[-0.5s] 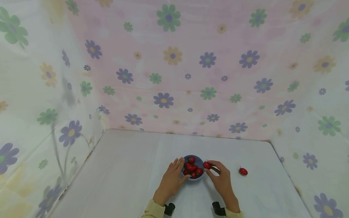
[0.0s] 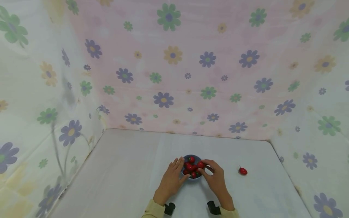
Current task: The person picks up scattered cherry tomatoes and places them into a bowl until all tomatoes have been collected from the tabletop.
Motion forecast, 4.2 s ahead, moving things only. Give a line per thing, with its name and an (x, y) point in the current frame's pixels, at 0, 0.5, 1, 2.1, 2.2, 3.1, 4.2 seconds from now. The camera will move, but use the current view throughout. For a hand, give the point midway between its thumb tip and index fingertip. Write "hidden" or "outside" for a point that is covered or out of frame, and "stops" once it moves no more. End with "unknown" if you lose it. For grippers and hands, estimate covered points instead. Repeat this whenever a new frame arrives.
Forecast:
right hand: (197, 165) (194, 164) (193, 165) (200, 169) (201, 169) (218, 173) (235, 172)

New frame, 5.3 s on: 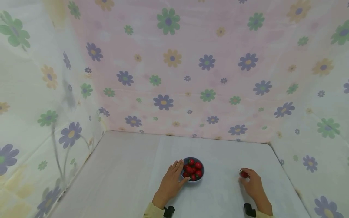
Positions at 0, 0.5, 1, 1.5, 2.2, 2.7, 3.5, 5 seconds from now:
red cherry tomato: (244, 174) (243, 175) (242, 175) (240, 174) (236, 172) (230, 171) (216, 172) (196, 168)
right hand: (238, 174) (239, 175) (238, 176) (235, 174) (230, 170) (224, 170) (211, 171) (192, 167)

